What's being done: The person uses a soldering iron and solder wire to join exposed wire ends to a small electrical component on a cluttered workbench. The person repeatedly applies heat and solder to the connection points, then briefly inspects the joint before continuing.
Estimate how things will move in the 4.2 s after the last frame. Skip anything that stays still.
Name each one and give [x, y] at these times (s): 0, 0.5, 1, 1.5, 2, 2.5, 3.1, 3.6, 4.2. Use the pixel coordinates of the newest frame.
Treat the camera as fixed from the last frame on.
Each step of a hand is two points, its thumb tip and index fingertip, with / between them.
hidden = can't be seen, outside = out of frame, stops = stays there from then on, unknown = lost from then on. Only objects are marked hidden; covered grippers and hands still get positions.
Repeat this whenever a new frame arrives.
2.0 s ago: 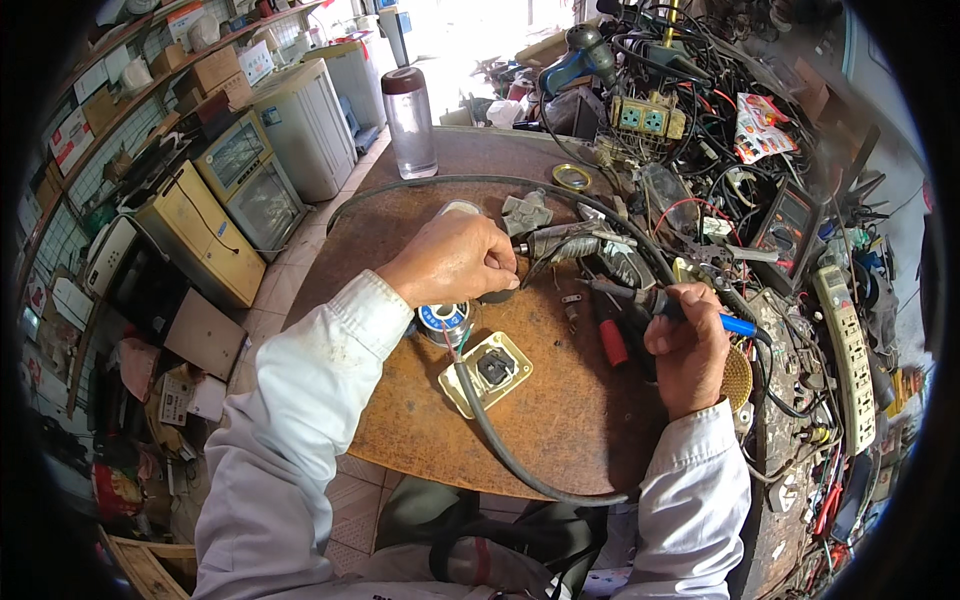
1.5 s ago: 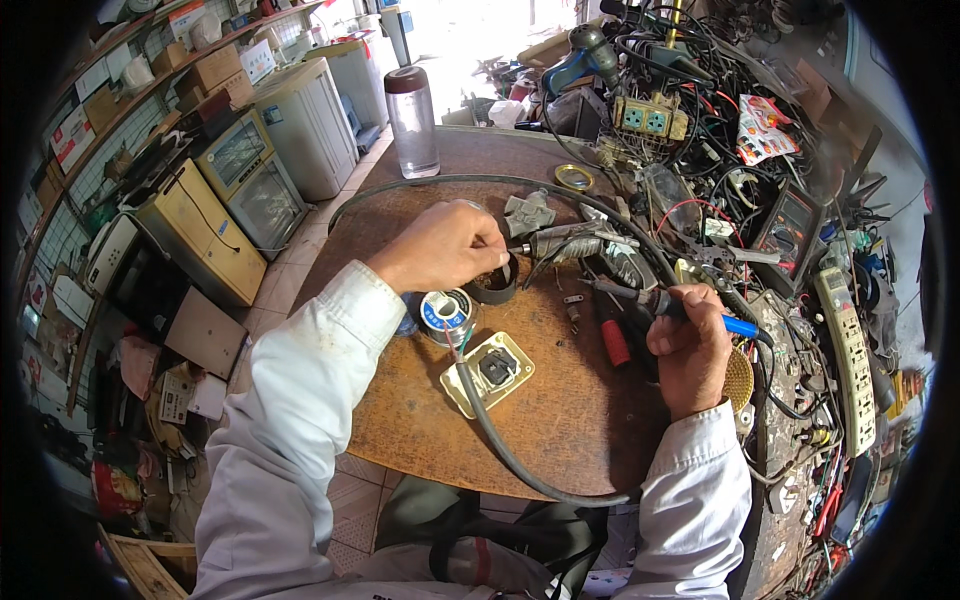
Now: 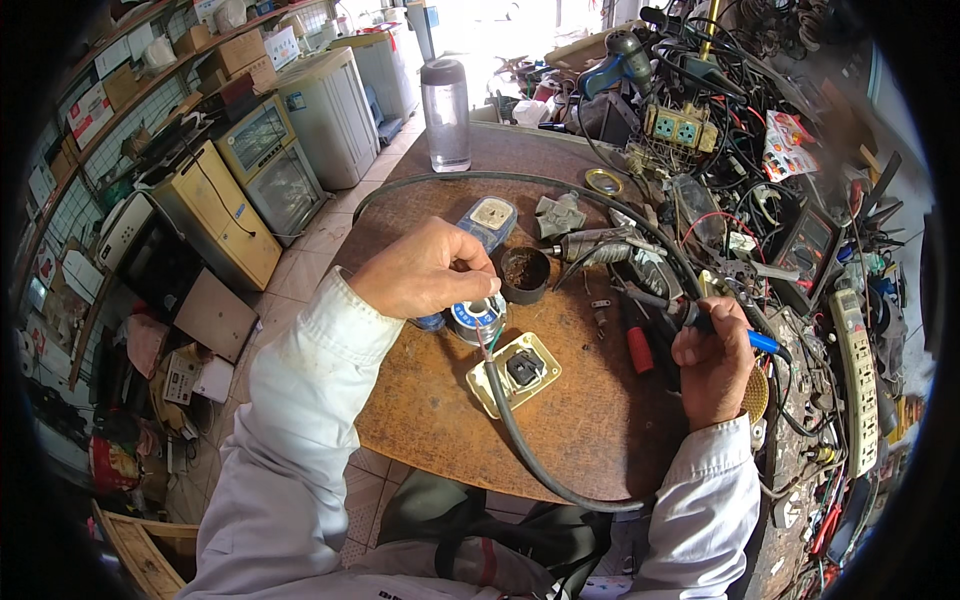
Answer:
short thin piece of solder wire: [490, 303] [494, 299] [507, 273] [524, 269] [520, 271] [509, 282] [491, 300] stops
left hand: [493, 289]/[488, 289] [495, 284]/[486, 287] [500, 261]/[493, 265] [516, 260]/[507, 256] [516, 261]/[505, 258] [491, 245]/[477, 251] [495, 287]/[485, 287] stops

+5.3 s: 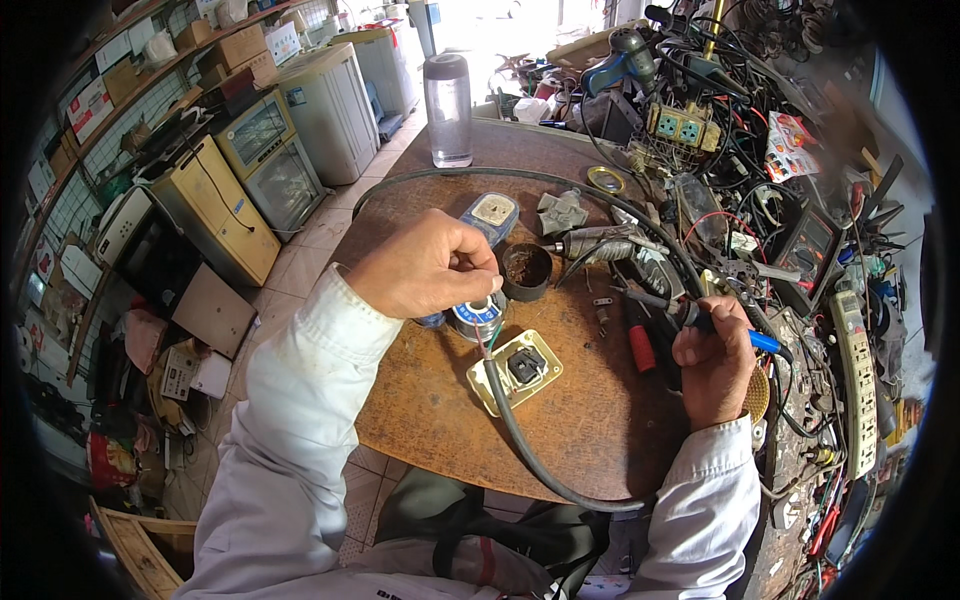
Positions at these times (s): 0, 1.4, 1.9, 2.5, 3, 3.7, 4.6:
short thin piece of solder wire: [494, 298] [498, 296] [500, 300] [500, 300] [496, 297] [493, 298] [517, 257]
left hand: [495, 287]/[487, 285] [497, 284]/[489, 283] [497, 292]/[489, 291] [498, 291]/[490, 290] [497, 288]/[488, 286] [495, 291]/[485, 290] [513, 262]/[504, 257]

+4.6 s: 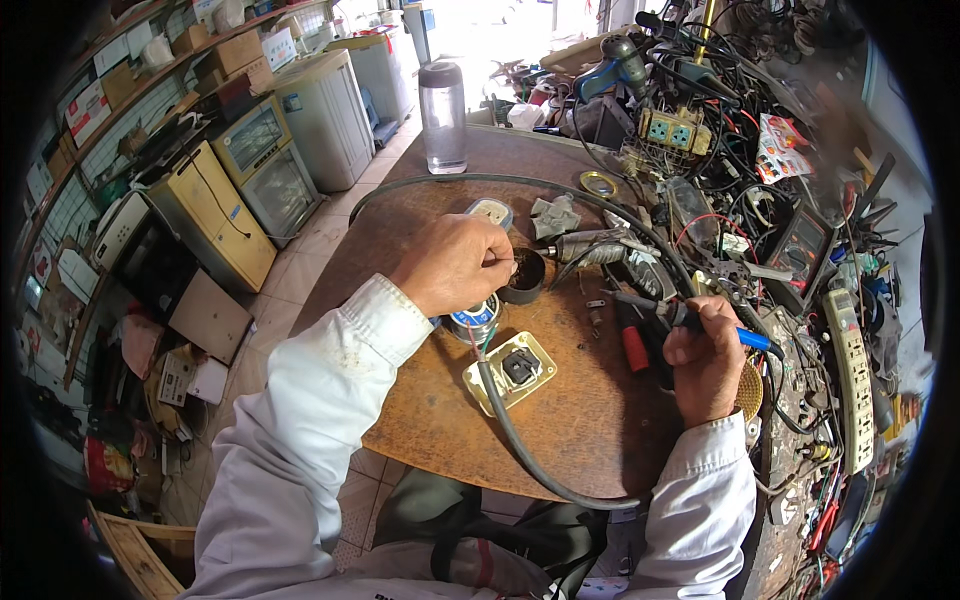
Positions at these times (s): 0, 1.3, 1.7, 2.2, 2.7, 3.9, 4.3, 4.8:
blue-handled soldering iron: [687, 315] [679, 310] [683, 316] [675, 324] [661, 330] stops
thick dark cable with stripped wire ends: [521, 451] [526, 456] [538, 442] [548, 430] stops
left hand: [506, 266]/[496, 260] [509, 360]/[503, 352] [550, 343]/[554, 352] stops
right hand: [712, 306]/[695, 309] [709, 299]/[681, 294] [717, 310]/[687, 301] [698, 328]/[684, 311] [682, 331]/[665, 318] stops

